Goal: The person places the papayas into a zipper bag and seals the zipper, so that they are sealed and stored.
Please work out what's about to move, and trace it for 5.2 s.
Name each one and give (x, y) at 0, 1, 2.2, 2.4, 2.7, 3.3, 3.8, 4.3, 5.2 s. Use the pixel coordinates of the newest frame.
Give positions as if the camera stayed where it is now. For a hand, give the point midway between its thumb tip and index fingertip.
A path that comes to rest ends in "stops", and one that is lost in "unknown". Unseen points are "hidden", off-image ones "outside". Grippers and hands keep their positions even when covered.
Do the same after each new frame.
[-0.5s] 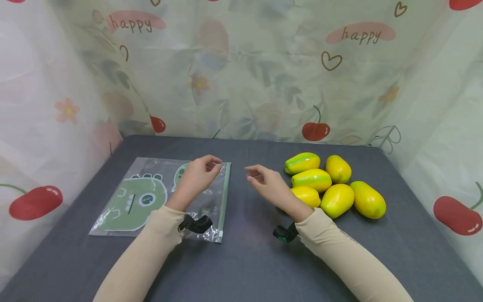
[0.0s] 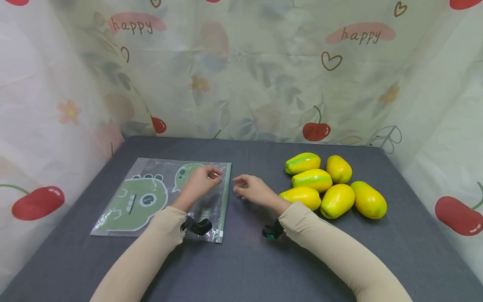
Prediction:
clear zipper bag with green cartoon print: (166, 197) (167, 197) (167, 197) (167, 197) (167, 195) (165, 193) (164, 189) (165, 186) (169, 190)
left hand: (223, 176) (228, 186) (224, 183) (223, 180) (221, 176) (212, 168) (205, 160) (200, 154) (208, 159)

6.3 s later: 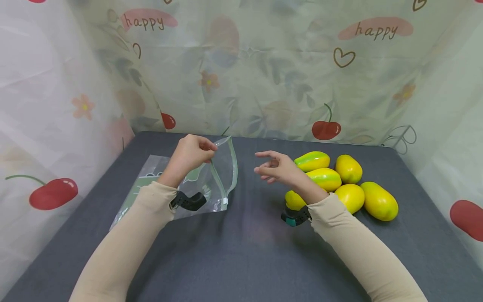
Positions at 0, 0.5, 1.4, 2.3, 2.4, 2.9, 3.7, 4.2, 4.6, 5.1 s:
yellow papaya: (304, 200) (304, 200) (304, 200) (304, 200) (304, 200) (304, 200) (304, 206) (299, 210) stops
left hand: (216, 153) (218, 154) (223, 159) stops
right hand: (255, 162) (278, 156) (301, 162) (307, 180) (307, 181) (303, 187) (294, 198) (291, 202) (292, 207) (291, 207)

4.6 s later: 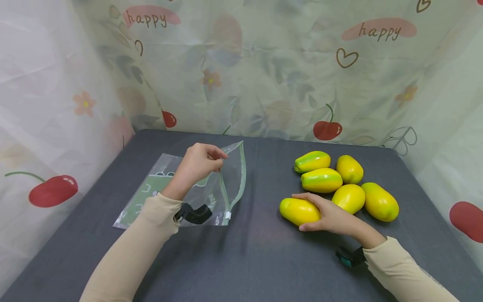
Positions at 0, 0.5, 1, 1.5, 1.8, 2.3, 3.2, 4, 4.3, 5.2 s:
clear zipper bag with green cartoon print: (183, 189) (183, 189) (183, 189) (183, 189) (184, 188) (184, 189) (186, 189) (190, 189) stops
yellow papaya: (300, 212) (300, 211) (292, 200) (280, 190) (272, 185) (262, 184) (251, 186) (245, 185) (243, 186) (235, 189)
right hand: (293, 207) (292, 207) (286, 197) (274, 189) (266, 184) (257, 183) (248, 185) (244, 183) stops

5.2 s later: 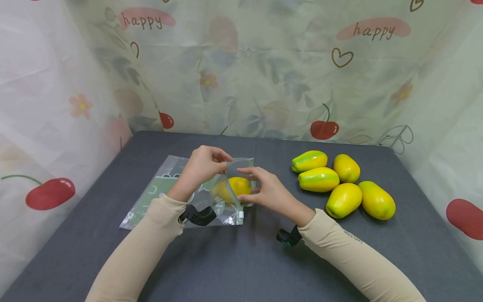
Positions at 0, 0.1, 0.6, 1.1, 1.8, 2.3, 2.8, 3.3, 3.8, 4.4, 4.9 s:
yellow papaya: (344, 200) (344, 200) (344, 200) (344, 200) (344, 200) (344, 200) (344, 200) (344, 200) (343, 201) (329, 202) (317, 208)
right hand: (238, 184) (239, 184) (240, 183) (255, 175) (304, 160) (333, 164) (344, 178) (341, 186) (337, 188) (332, 197) (322, 201)

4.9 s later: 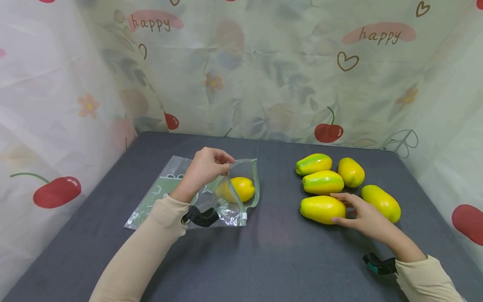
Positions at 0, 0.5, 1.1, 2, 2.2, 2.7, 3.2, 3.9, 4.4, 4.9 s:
yellow papaya: (323, 210) (319, 210) (317, 207) (309, 187) (302, 184) (282, 188) (270, 194) (255, 194) (248, 194) (241, 194)
right hand: (327, 204) (322, 203) (320, 202) (312, 185) (307, 182) (288, 187) (275, 192) (260, 189) (255, 190) (251, 190)

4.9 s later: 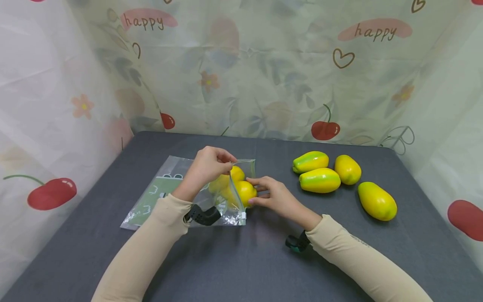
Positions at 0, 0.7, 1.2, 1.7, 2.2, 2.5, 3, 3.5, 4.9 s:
right hand: (248, 189) (246, 194) (247, 196) (264, 187) (302, 167) (319, 160) (324, 162) (321, 168) (314, 178)

